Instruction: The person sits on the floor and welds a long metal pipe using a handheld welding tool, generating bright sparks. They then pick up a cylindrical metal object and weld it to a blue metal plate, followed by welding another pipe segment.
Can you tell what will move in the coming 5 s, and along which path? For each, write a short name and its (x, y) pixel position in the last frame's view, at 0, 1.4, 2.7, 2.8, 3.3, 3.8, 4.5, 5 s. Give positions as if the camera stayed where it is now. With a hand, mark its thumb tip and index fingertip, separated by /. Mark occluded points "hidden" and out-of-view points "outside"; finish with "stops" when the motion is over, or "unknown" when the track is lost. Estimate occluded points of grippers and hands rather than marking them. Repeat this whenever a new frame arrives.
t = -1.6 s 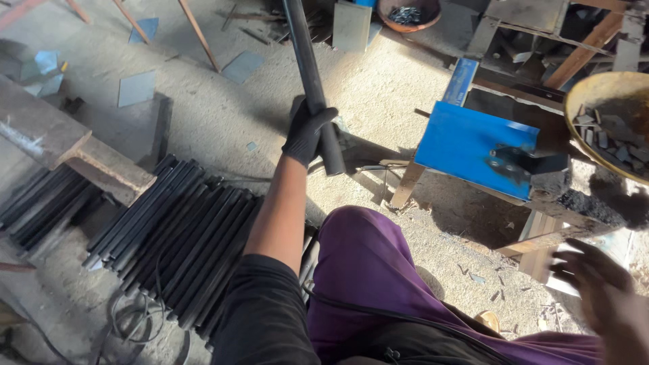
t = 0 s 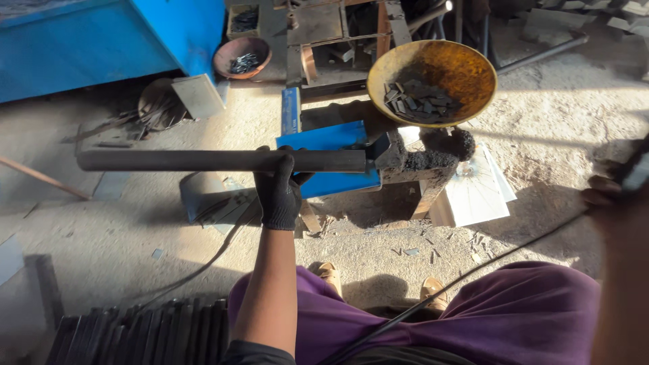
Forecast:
long gray metal pipe: (223, 160) (254, 111) (268, 114) stops
black welding electrode holder with rod: hidden (487, 135) (485, 135) (486, 135) (485, 133) (483, 135) (480, 137) (471, 141)
left hand: (290, 158)/(270, 145) (334, 131)/(310, 114) (341, 133)/(318, 116) (341, 133)/(319, 116) (344, 133)/(320, 115) stops

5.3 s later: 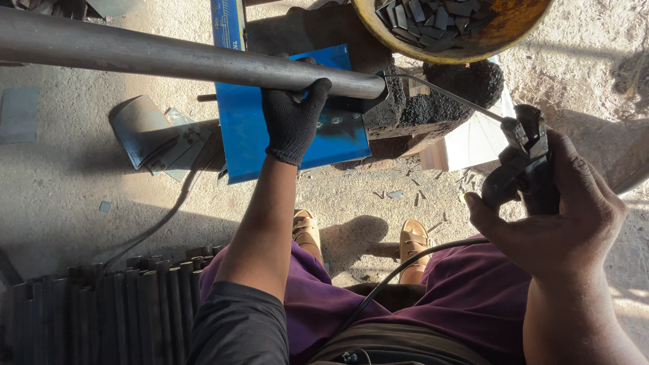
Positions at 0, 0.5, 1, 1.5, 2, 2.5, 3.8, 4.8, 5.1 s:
long gray metal pipe: (200, 62) (201, 62) (205, 60) (205, 60) (207, 56) stops
right hand: (473, 184)/(520, 132) (470, 188)/(524, 129) (473, 190)/(519, 135) (472, 189)/(521, 133) (473, 184)/(516, 140) (473, 183)/(519, 137) (472, 185)/(511, 140) (479, 188)/(518, 150) (480, 188)/(524, 146)

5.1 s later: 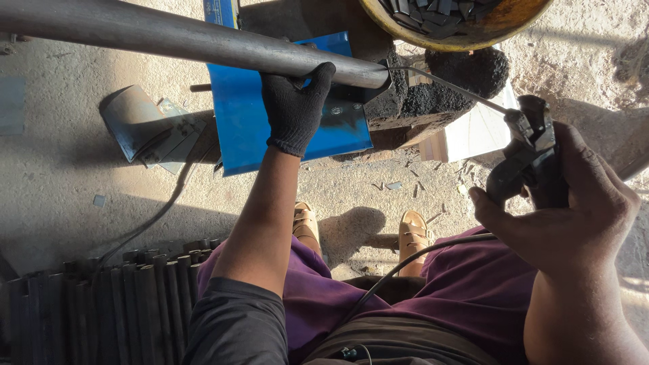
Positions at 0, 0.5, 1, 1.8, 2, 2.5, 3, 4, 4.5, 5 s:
long gray metal pipe: (203, 41) (205, 41) (206, 39) (207, 35) (210, 35) (211, 32) (213, 34) (218, 33) stops
black welding electrode holder with rod: (536, 158) (543, 159) (545, 156) (537, 156) (554, 156) (553, 155) (549, 159) (562, 156) (563, 156) (548, 156)
left hand: (330, 69)/(289, 44) (330, 68)/(290, 43) (332, 68)/(291, 43) (336, 65)/(294, 41) (336, 67)/(297, 41) (332, 65)/(293, 40) (333, 65)/(295, 42) (337, 65)/(297, 40) (339, 66)/(319, 45) (335, 66)/(297, 42)
right hand: (481, 180)/(527, 137) (482, 179)/(530, 136) (486, 177)/(531, 127) (485, 178)/(524, 133) (489, 183)/(538, 126) (489, 184)/(540, 124) (488, 187)/(536, 128) (494, 190)/(557, 125) (501, 193)/(567, 124) (486, 186)/(531, 139)

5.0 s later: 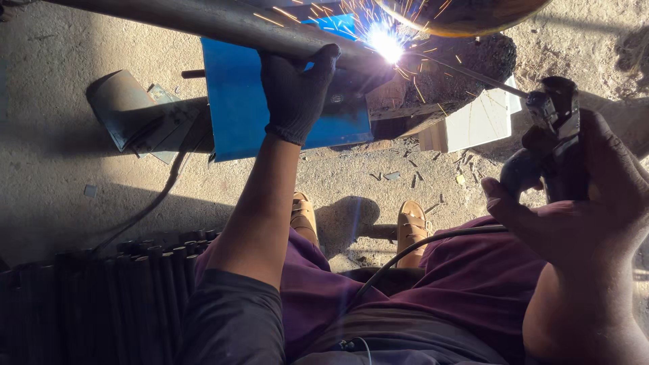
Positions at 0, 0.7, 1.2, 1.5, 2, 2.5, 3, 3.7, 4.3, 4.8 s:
long gray metal pipe: (215, 17) (216, 15) (218, 17) (219, 16) (219, 16) (219, 17) (218, 17) (207, 17) (217, 15) (240, 14)
black welding electrode holder with rod: (555, 147) (565, 148) (561, 147) (575, 146) (560, 147) (558, 148) (608, 159) (645, 149) (538, 229) (416, 264)
left hand: (334, 52)/(295, 26) (337, 51)/(299, 23) (336, 50)/(305, 27) (337, 50)/(320, 31) (336, 48)/(300, 26) (334, 49)/(297, 25) (334, 48)/(296, 23) (327, 46)/(295, 25) (300, 39)/(266, 16) (306, 37)/(271, 10)
right hand: (489, 178)/(538, 129) (500, 182)/(567, 115) (494, 185)/(559, 114) (499, 187)/(575, 121) (497, 186)/(575, 115) (494, 191)/(557, 120) (527, 178)/(600, 135) outside (494, 246)/(549, 204) (395, 278)/(410, 236)

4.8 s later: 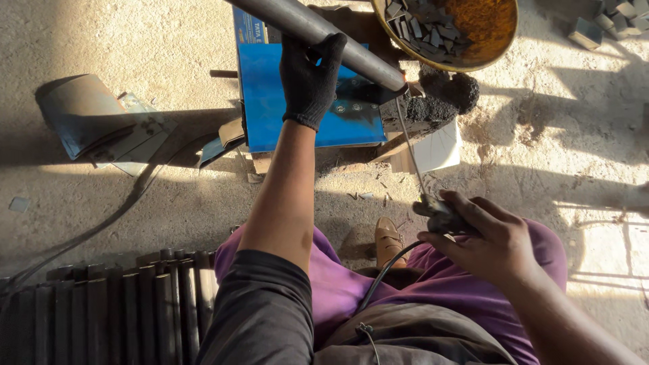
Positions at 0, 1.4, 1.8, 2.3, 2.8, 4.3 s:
long gray metal pipe: (286, 15) (297, 17) (299, 21) (304, 25) (308, 28) (313, 35)
black welding electrode holder with rod: (448, 216) (431, 200) (431, 200) (426, 209) (429, 203) (430, 200)
right hand: (426, 238)/(443, 190) (413, 219)/(427, 180) (413, 219)/(427, 180) (412, 222)/(422, 186) (418, 219)/(429, 180) (420, 216)/(433, 179)

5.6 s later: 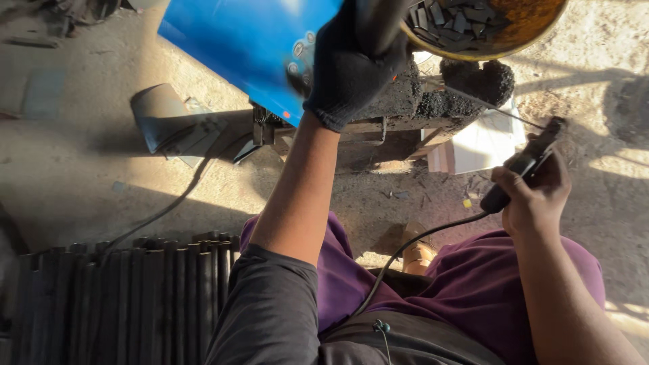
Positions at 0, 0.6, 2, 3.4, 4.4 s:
long gray metal pipe: (379, 15) (206, 22) (199, 51) (196, 53) (210, 31)
black welding electrode holder with rod: (524, 164) (462, 169) (436, 173) (428, 177) (566, 269)
blue metal plate with bracket: (259, 46) (347, 19) (369, 47) (361, 48) (399, 23)
left hand: (402, 40)/(385, 12) (320, 54)/(299, 41) (315, 67)/(293, 57) (306, 66)/(285, 55) (265, 25)/(219, 8)
right hand: (500, 171)/(525, 148) (429, 187)/(468, 144) (413, 191)/(440, 147) (408, 195)/(431, 154) (571, 259)/(547, 257)

